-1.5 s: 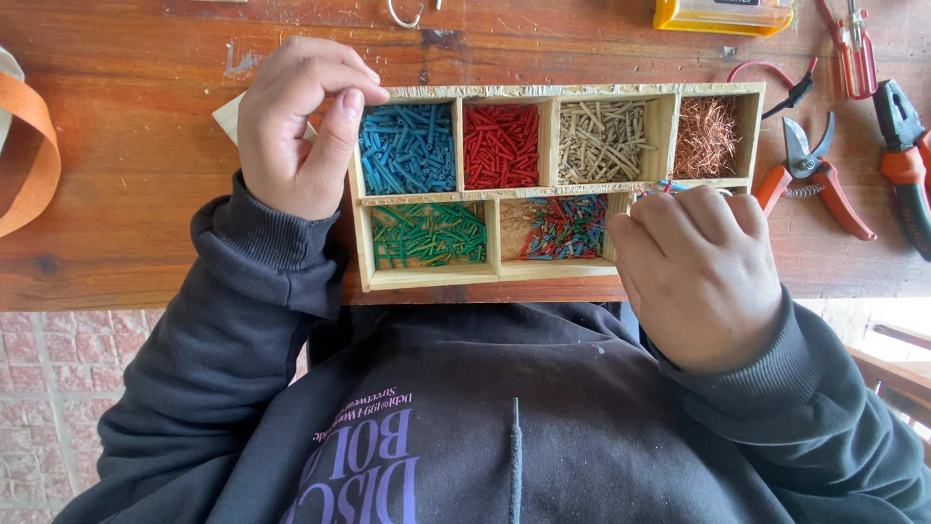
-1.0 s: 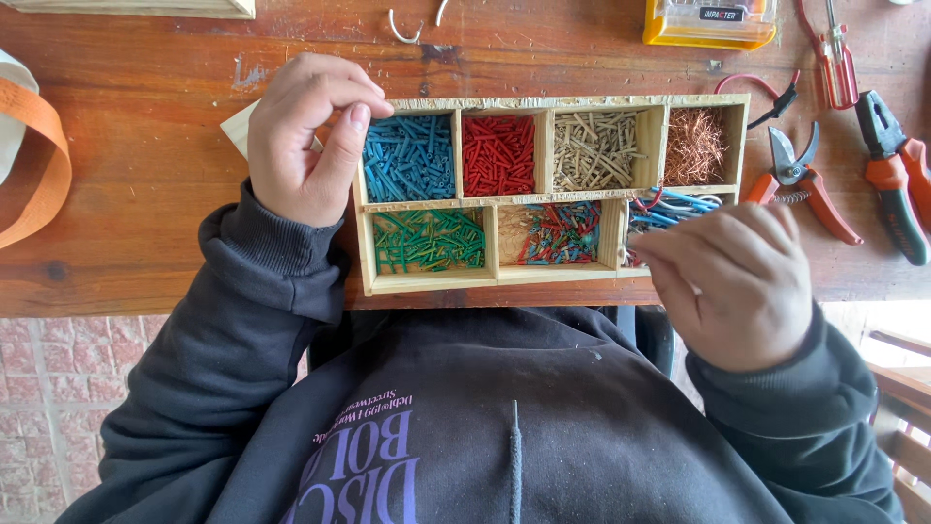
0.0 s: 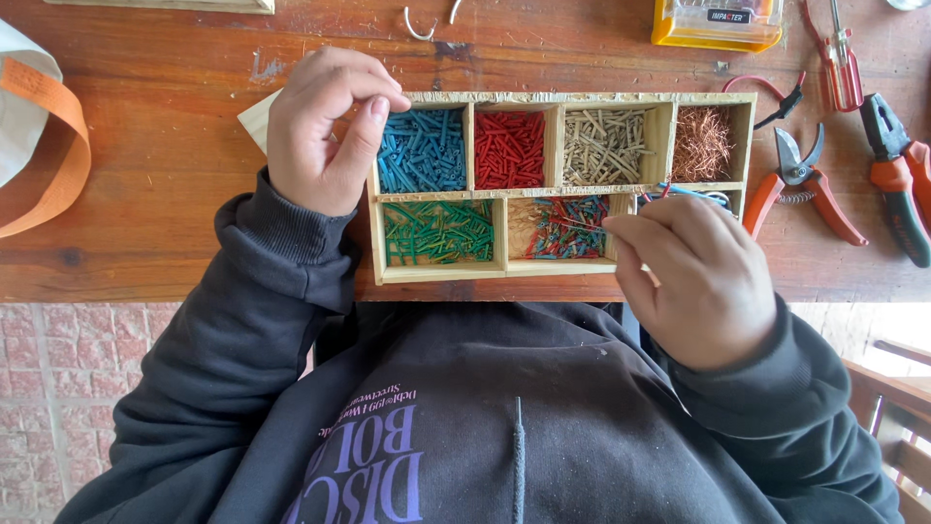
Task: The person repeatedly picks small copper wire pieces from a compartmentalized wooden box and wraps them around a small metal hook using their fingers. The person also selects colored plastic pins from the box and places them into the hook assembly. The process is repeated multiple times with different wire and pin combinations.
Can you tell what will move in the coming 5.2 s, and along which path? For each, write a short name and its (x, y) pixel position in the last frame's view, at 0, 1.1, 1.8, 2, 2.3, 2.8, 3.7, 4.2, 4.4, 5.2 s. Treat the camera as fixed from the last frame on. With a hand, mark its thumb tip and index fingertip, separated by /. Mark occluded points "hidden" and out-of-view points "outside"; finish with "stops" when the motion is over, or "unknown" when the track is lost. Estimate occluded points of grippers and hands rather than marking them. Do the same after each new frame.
metal tweezers: (594, 227) (581, 219) (602, 224) (597, 224) (597, 218) (593, 225) (646, 219) (657, 218) (670, 208) (749, 148)
left hand: (375, 91)/(399, 106) (378, 95)/(402, 109) (378, 93)/(402, 109) (377, 95)/(401, 110) (376, 94)/(399, 108) (376, 91)/(399, 107) (522, 198)/(520, 179) (632, 256)/(617, 221) (637, 211)/(622, 210) (686, 124)/(671, 126)
right hand: (620, 234)/(611, 224) (605, 223)/(597, 220) (614, 227)/(610, 227) (605, 229)/(603, 220) (616, 222)/(611, 226) (602, 232)/(603, 223) (670, 227)/(653, 226) (676, 230)/(656, 231) (686, 224)/(674, 218) (721, 147)/(736, 123)

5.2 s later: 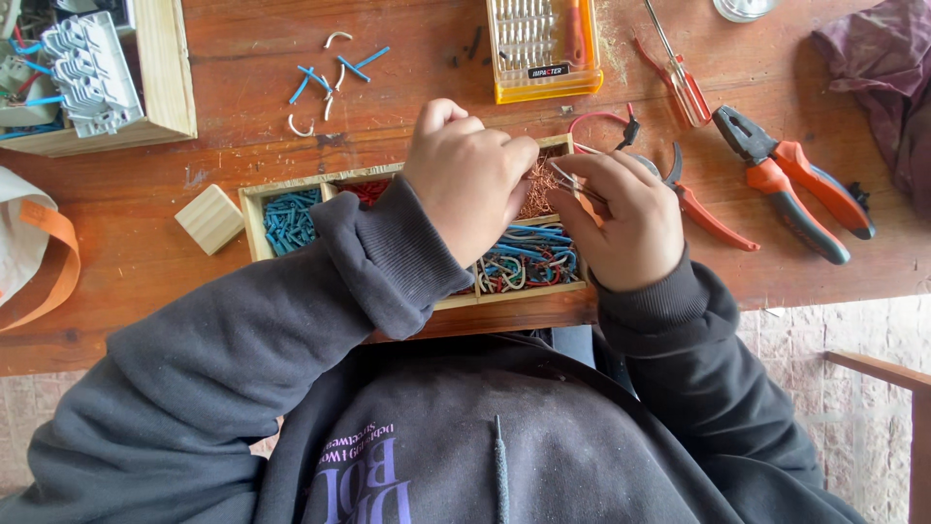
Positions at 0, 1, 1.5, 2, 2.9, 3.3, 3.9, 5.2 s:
metal tweezers: (575, 185) (555, 180) (546, 195) (528, 217) (556, 240) (540, 201) (571, 178) (578, 180)
short copper wire piece with dark red insulation: hidden (497, 167) (516, 185) (531, 204) (520, 176) (515, 163) (518, 165) hidden
left hand: (526, 171)/(512, 174) (485, 169)/(485, 165) (511, 186)/(509, 186) (519, 188)/(521, 191) (489, 129)/(475, 137) (518, 161)/(513, 161) (513, 167)/(519, 171) (369, 213)/(368, 213)
right hand: (550, 187)/(558, 165) (557, 173)/(542, 161) (537, 191)/(533, 179) (533, 207)/(541, 208) (551, 210)/(568, 217) (546, 192)/(550, 190) (577, 176)/(573, 168) (569, 181)/(558, 169)

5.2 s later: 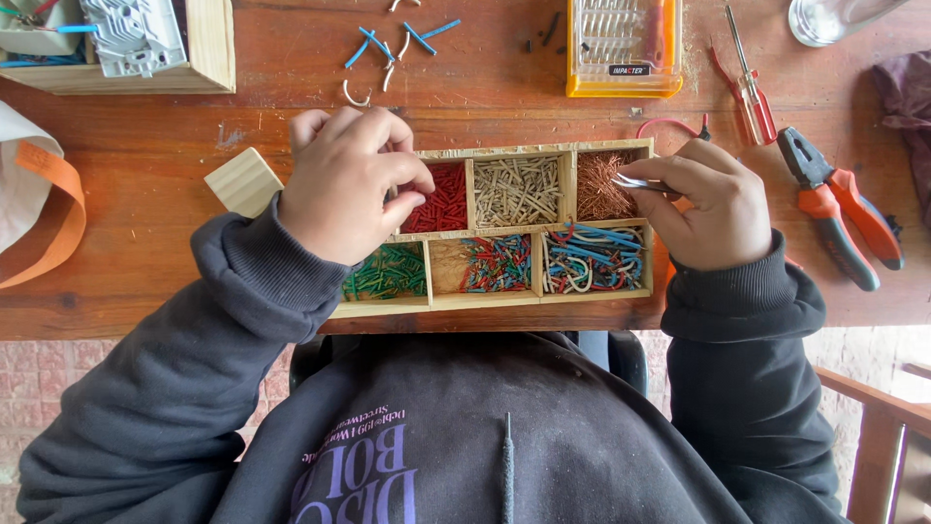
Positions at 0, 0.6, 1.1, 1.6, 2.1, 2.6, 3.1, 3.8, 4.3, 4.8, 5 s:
metal tweezers: (644, 183) (607, 212) (627, 225) (529, 256) (519, 259) (543, 278) (626, 247) (662, 205) (667, 248) (485, 209) (499, 207)
tiny red wire piece: hidden hidden hidden hidden hidden (513, 280) (567, 227) (631, 192) (632, 241) hidden hidden
left hand: (421, 194)/(424, 194) (395, 194)/(388, 198) (379, 210)/(391, 204) (314, 157)/(336, 163) (324, 158)/(343, 165) (353, 173)/(359, 176) (581, 253)/(599, 220) (594, 181)/(604, 169) (422, 235)/(426, 226) (292, 143)/(314, 153) (276, 122)/(305, 136)
right hand: (634, 183)/(625, 170) (613, 204)/(592, 198) (642, 234)/(649, 221) (540, 263)/(538, 249) (529, 260)/(527, 262) (558, 278)/(555, 274) (653, 256)/(650, 251) (683, 211)/(680, 211) (691, 246)/(691, 246) (507, 205)/(501, 208) (525, 219)/(513, 203)

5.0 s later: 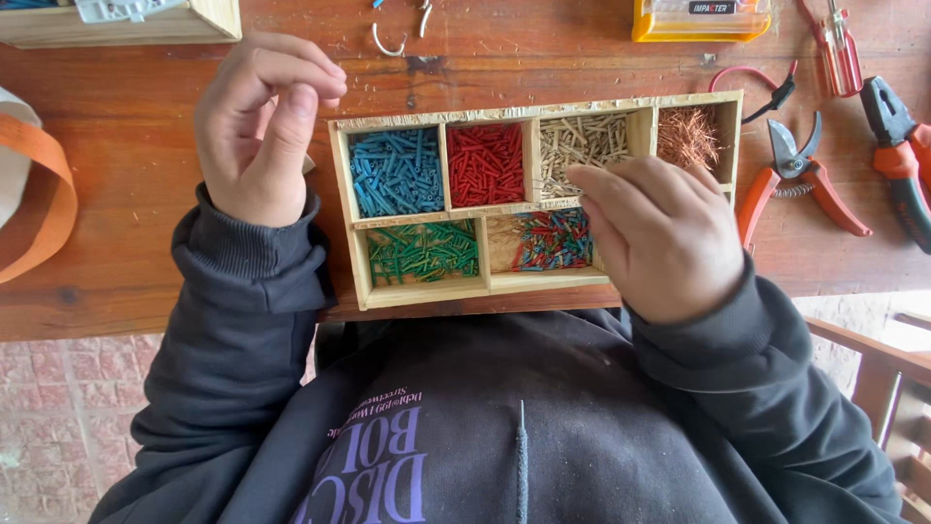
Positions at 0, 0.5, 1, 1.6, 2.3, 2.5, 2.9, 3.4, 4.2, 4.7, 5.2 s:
metal tweezers: (559, 178) (572, 240) (564, 230) (584, 253) (607, 255) (603, 257) (596, 259) (587, 262) (686, 257) (690, 243) (670, 253)
short red wire piece: hidden hidden hidden hidden hidden hidden hidden (525, 265) (624, 244) (621, 206) (595, 220)
left hand: (305, 79)/(336, 98) (354, 97)/(374, 114) (354, 99)/(376, 115) (359, 99)/(380, 117) (361, 102)/(383, 118) (360, 100)/(379, 118) (363, 100)/(381, 118) (356, 96)/(375, 115) (619, 234)/(605, 246) (615, 210)/(611, 212) (587, 222)/(598, 234)
right hand: (589, 191)/(575, 172) (589, 233)/(585, 235) (587, 221)/(576, 232) (609, 240)/(606, 242) (586, 245)/(558, 253) (558, 243)/(542, 251) (560, 240)/(541, 245) (607, 255)/(597, 258) (707, 249)/(718, 247) (693, 251)/(696, 233) (682, 257)/(668, 227)

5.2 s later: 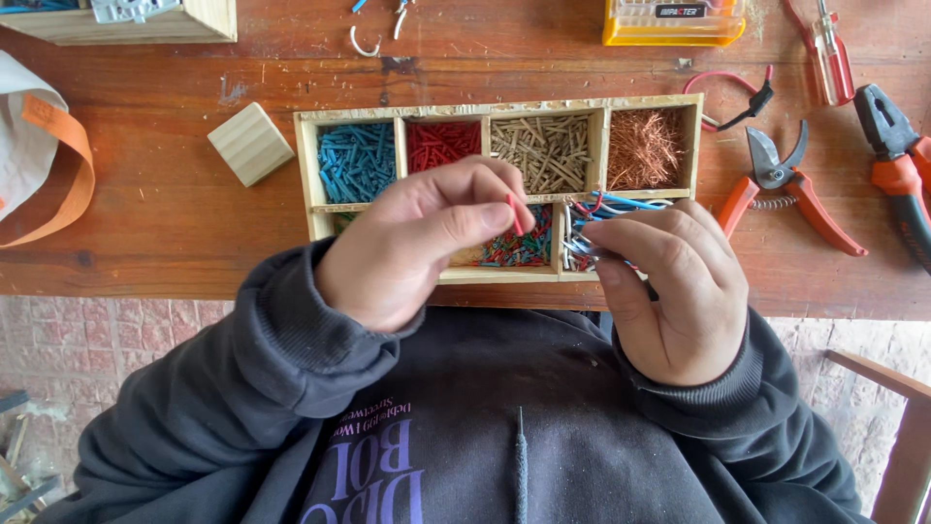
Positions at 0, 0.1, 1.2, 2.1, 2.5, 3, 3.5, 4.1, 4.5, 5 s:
metal tweezers: (599, 252) (592, 248) hidden (572, 275) (558, 256) (526, 205) (531, 221) (559, 269) (581, 306) (594, 201)
tiny red wire piece: hidden hidden hidden (535, 271) (527, 253) hidden hidden hidden hidden hidden
short white wire piece: hidden hidden hidden hidden hidden hidden hidden (530, 267) (564, 309) hidden
left hand: (504, 215)/(520, 228) (513, 221)/(520, 225) (308, 174)/(321, 177) (373, 226)/(376, 227) (350, 215)/(365, 220) (284, 155)/(311, 153) (293, 155)/(319, 155) stops
right hand: (608, 257)/(599, 226) (600, 253)/(595, 220) (540, 223)/(536, 217) (589, 277)/(595, 269) (579, 252)/(584, 247) (542, 209)/(537, 196) (539, 221)/(538, 223) (584, 258)/(583, 260) (597, 286)/(601, 283) (612, 205)/(610, 202)

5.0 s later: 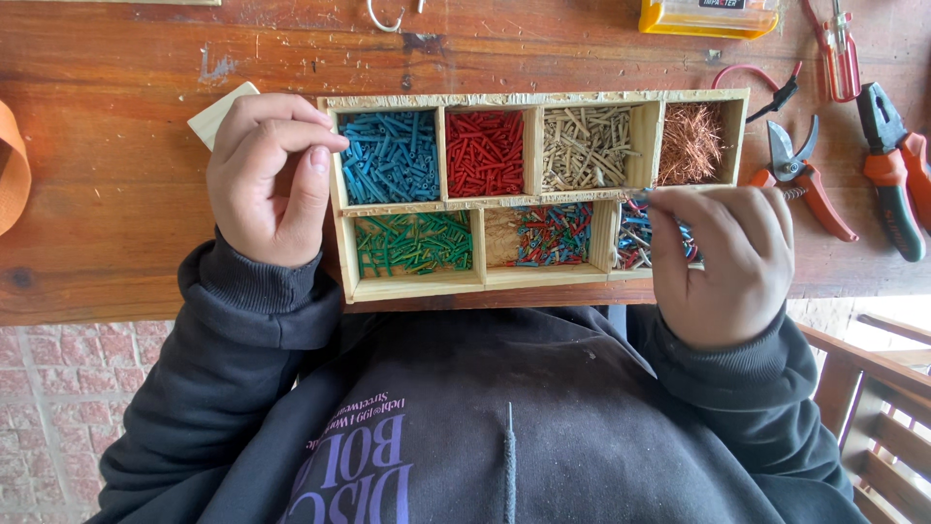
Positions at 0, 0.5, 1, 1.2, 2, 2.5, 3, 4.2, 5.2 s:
metal tweezers: (637, 195) (585, 226) (551, 220) (547, 226) (551, 246) (582, 278) (590, 315) (613, 275) hidden
short blue wire piece: hidden hidden hidden hidden (516, 242) (559, 285) (561, 245) (587, 268) hidden
left hand: (314, 140)/(339, 141) (318, 140)/(343, 141) (320, 141)/(343, 144) (321, 140)/(345, 144) (320, 142)/(346, 146) (318, 142)/(344, 142) (322, 144)/(347, 147) (591, 249)/(586, 257) (588, 240)/(576, 264)
right hand: (656, 199)/(654, 197) (605, 233)/(597, 222) (572, 224)/(563, 224) (567, 228)/(561, 230) (569, 238)/(567, 240) (596, 266)/(601, 263) (593, 303)/(580, 298) (663, 280)/(625, 268) (637, 281)/(597, 265)

